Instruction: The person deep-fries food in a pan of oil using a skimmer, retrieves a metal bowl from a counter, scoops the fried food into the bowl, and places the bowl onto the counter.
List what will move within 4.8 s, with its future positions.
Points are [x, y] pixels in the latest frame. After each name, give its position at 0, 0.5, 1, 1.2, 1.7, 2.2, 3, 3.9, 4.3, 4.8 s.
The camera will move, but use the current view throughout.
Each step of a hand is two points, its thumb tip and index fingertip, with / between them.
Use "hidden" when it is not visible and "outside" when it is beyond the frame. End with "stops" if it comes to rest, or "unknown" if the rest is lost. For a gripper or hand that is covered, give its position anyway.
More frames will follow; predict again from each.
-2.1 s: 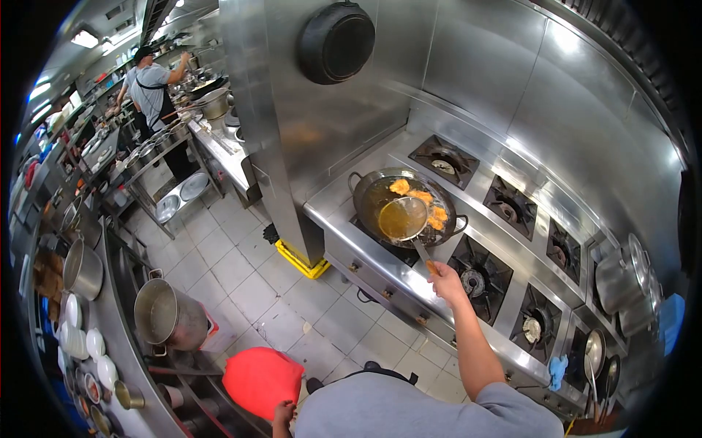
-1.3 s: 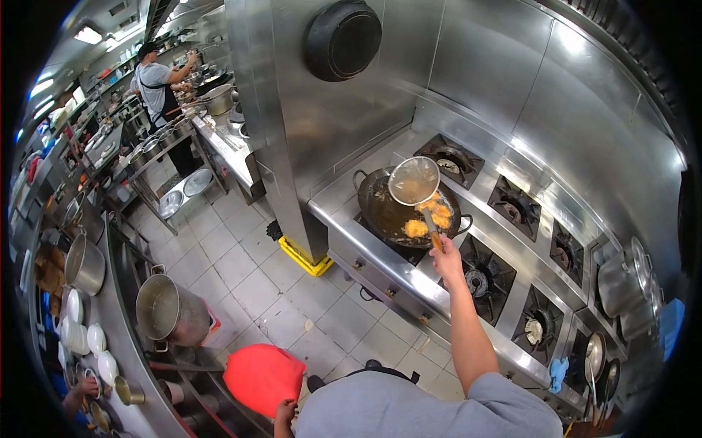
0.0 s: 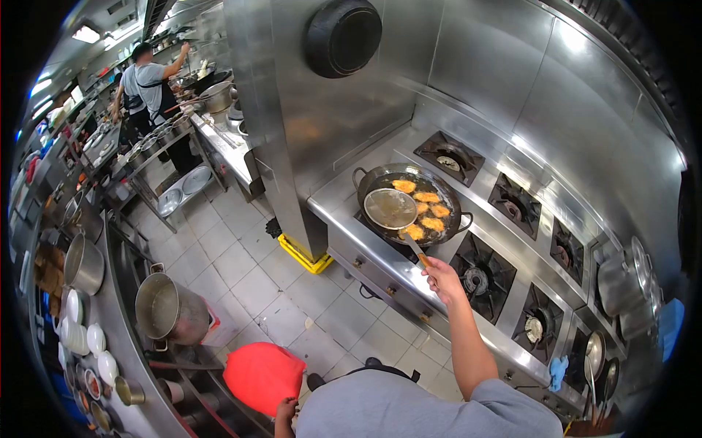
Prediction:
mesh skimmer with wooden handle: [392, 209] [421, 213] [409, 218] [395, 211] [413, 178] [405, 189] [394, 204] [427, 197] [420, 185] [392, 198]
right hand: [428, 267]/[424, 258] [458, 277]/[460, 263] [443, 276]/[444, 262] [428, 267]/[428, 255] [430, 234]/[434, 222] [427, 238]/[428, 228] [440, 262]/[437, 251] [454, 257]/[454, 247] [440, 235]/[442, 224] [425, 246]/[424, 237]

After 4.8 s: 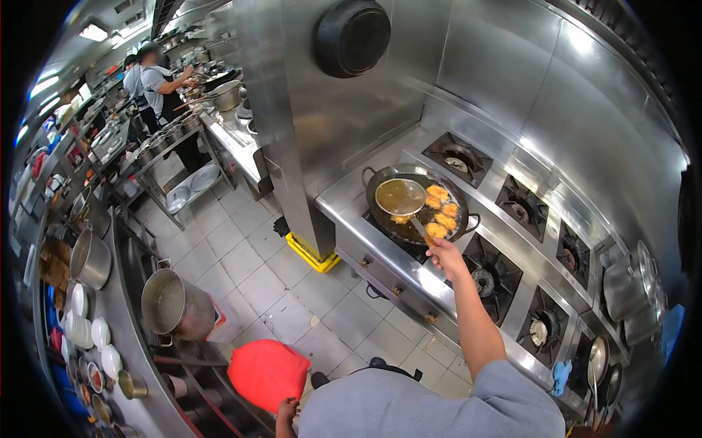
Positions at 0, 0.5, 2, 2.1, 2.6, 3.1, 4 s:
mesh skimmer with wooden handle: [400, 198] [431, 202] [456, 177] [449, 177] [409, 188] [408, 206] [421, 216]
right hand: [432, 247]/[431, 237] [462, 272]/[462, 260] [469, 228]/[473, 217] [464, 227]/[467, 216] [430, 239]/[431, 229] [451, 271]/[449, 261] [450, 276]/[451, 265]

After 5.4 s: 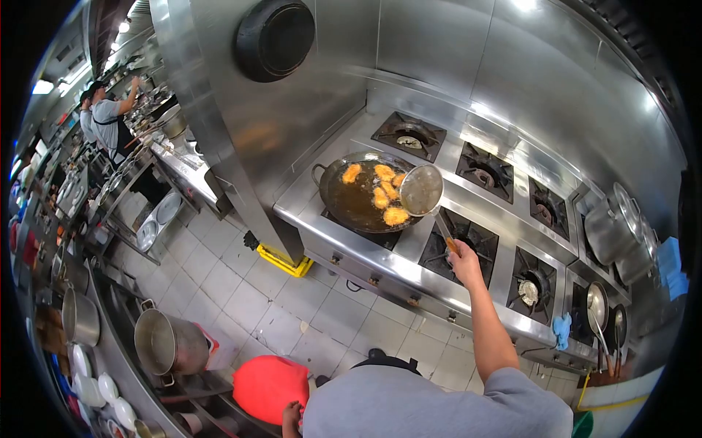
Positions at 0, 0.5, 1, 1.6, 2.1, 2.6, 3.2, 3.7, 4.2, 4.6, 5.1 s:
mesh skimmer with wooden handle: [422, 192] [393, 195] [414, 165] [392, 198] [371, 194] [361, 187] [427, 170] [418, 177] [398, 192] [399, 192] [404, 167]
golden fried food piece: hidden hidden hidden hidden hidden [395, 181] [395, 181] [395, 181] [381, 190] [374, 198] [357, 209]
golden fried food piece: hidden hidden hidden hidden [400, 195] [400, 195] [400, 195] [400, 195] [383, 212] [385, 219] [385, 219]
right hand: [452, 251]/[455, 238] [432, 252]/[433, 240] [440, 236]/[442, 225] [436, 257]/[435, 244] [415, 253]/[413, 241] [414, 250]/[415, 233] [453, 233]/[458, 221] [446, 227]/[451, 215] [435, 238]/[433, 228] [445, 240]/[443, 229] [441, 220]/[444, 208]

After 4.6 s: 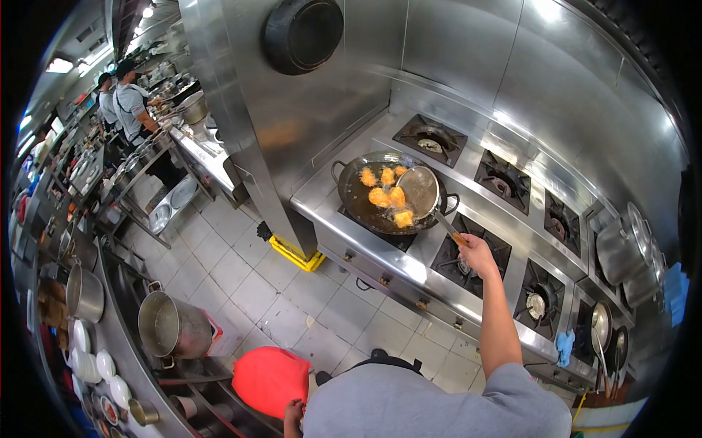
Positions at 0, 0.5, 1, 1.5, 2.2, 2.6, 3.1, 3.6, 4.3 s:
mesh skimmer with wooden handle: [418, 194] [425, 170] [412, 176] [426, 169] [428, 184] [414, 180] [436, 175] [427, 191] [433, 173]
golden fried food piece: [397, 197] [370, 214] stops
golden fried food piece: [404, 218] [404, 218] [404, 218] [404, 218] [404, 218] [404, 218] [404, 218] [411, 209] [384, 208]
golden fried food piece: [401, 171] hidden hidden hidden [408, 188] [382, 186] stops
right hand: [460, 246]/[459, 235] [458, 225]/[461, 214] [440, 222]/[443, 212] [457, 229]/[461, 217] [456, 236]/[458, 225] [449, 235]/[448, 224] [467, 233]/[471, 220] [468, 246]/[469, 233] [463, 230]/[466, 219]

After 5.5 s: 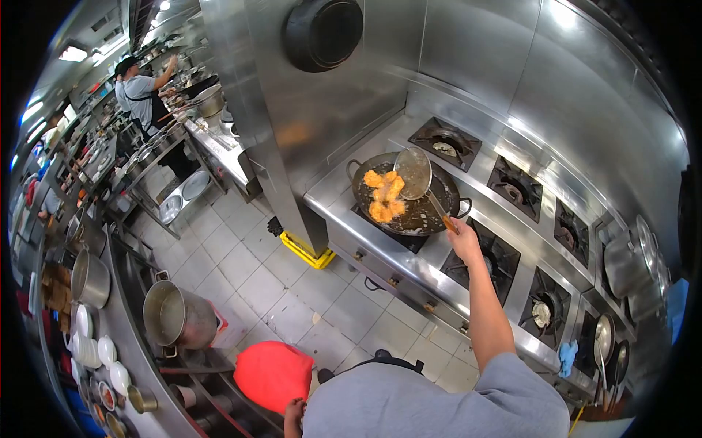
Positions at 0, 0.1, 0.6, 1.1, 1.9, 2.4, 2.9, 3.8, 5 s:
mesh skimmer with wooden handle: [412, 175] [413, 175] [433, 178] [450, 192] [457, 178] [422, 188] [421, 186] [451, 177] [409, 187]
golden fried food piece: [395, 187] [394, 188] [403, 191] [403, 191] [403, 191] [411, 189] [407, 198] [405, 208] [405, 208]
right hand: [450, 230]/[453, 216] [453, 232]/[456, 217] [461, 243]/[464, 232] [484, 254]/[487, 242] [479, 234]/[485, 222] [454, 239]/[451, 233] [461, 250]/[461, 238] [471, 248]/[475, 236] [441, 241]/[440, 232]

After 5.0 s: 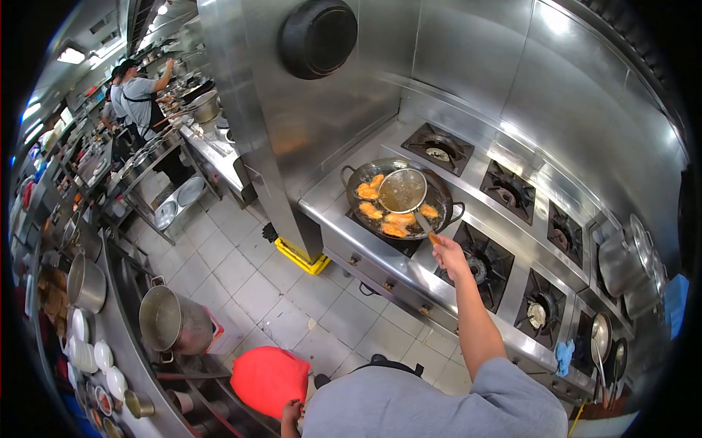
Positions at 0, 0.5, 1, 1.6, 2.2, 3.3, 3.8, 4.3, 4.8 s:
mesh skimmer with wooden handle: [403, 192] [425, 178] [434, 187] [408, 177] [424, 183] [432, 178] [425, 196] [457, 168] [438, 205]
right hand: [435, 244]/[433, 236] [451, 245]/[451, 235] [453, 237]/[454, 229] [437, 235]/[439, 224] [446, 245]/[446, 236] [464, 251]/[465, 238] [446, 263]/[447, 261] [457, 251]/[456, 252] [474, 258]/[476, 243]

